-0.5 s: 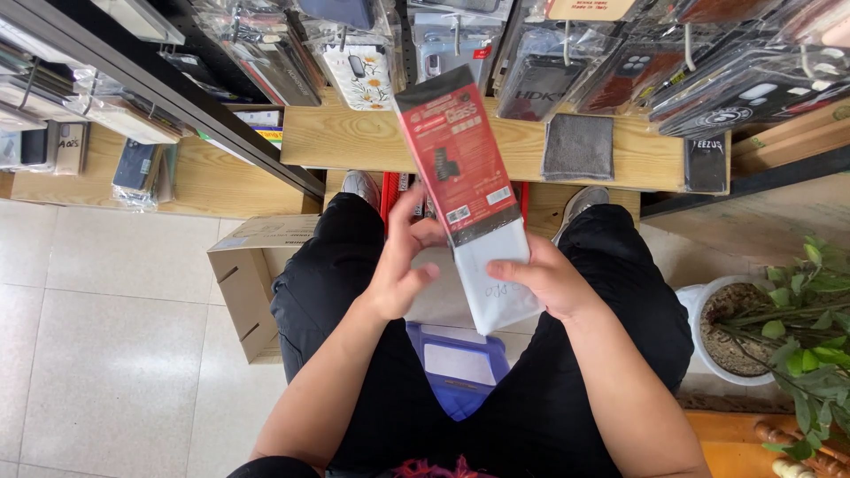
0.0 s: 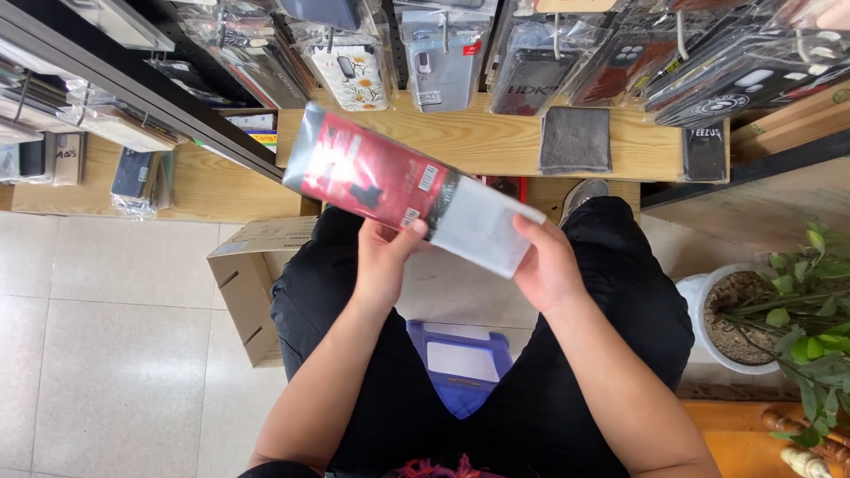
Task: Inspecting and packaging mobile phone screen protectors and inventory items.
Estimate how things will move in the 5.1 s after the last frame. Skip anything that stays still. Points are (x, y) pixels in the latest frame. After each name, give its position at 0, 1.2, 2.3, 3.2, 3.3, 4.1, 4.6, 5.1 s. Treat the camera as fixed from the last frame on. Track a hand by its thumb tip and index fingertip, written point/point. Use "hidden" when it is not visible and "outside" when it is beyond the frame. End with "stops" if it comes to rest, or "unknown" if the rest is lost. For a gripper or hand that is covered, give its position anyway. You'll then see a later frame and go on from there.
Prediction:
red and black screen protector box: (369, 173) (419, 235) (422, 221) (422, 231) (422, 230) (434, 249) (441, 238) (459, 218)
left hand: (433, 232)/(420, 214) (483, 256)/(468, 218) (472, 254)/(462, 225) (482, 257)/(467, 228) (486, 257)/(471, 229) (496, 264)/(477, 242) (494, 254)/(479, 203) (470, 282)/(422, 213)
right hand: (514, 209)/(508, 201) (489, 255)/(499, 216) (505, 249)/(587, 198) (506, 231)/(513, 213) (506, 237)/(511, 215) (490, 232)/(497, 222) (493, 230)/(501, 204) (445, 275)/(444, 229)

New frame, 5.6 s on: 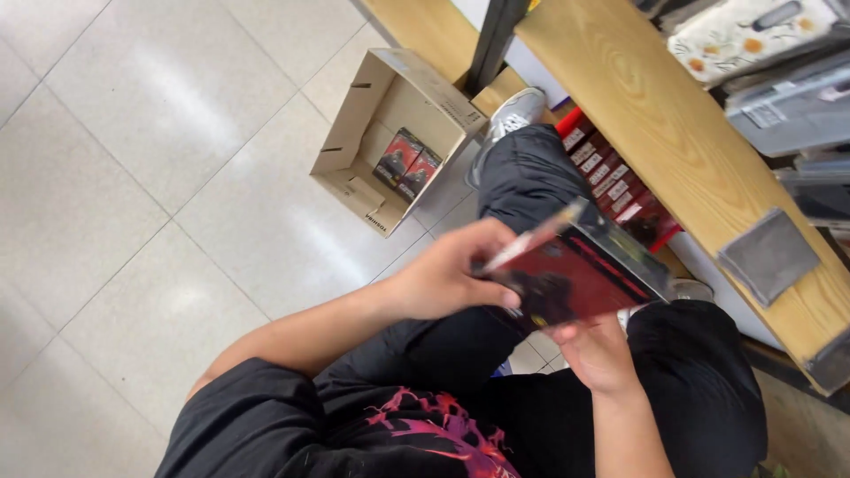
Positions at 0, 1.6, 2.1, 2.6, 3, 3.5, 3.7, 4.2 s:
red and black screen protector box: (574, 272) (388, 109) (389, 111) (391, 108) (390, 110) (389, 117) (391, 110) (393, 108)
left hand: (504, 291)/(503, 246) (372, 142)/(372, 131) (394, 139)/(368, 119) (401, 128)/(382, 98) (401, 129)/(384, 101) (395, 140)/(390, 111) (398, 134)/(398, 106) (426, 163)/(426, 160)
right hand: (564, 328)/(568, 315) (538, 288)/(555, 251) (534, 308)/(547, 291) (519, 286)/(523, 272) (513, 289)/(516, 275) (510, 294)/(513, 281) (514, 277)/(514, 269) (534, 221)/(519, 218)

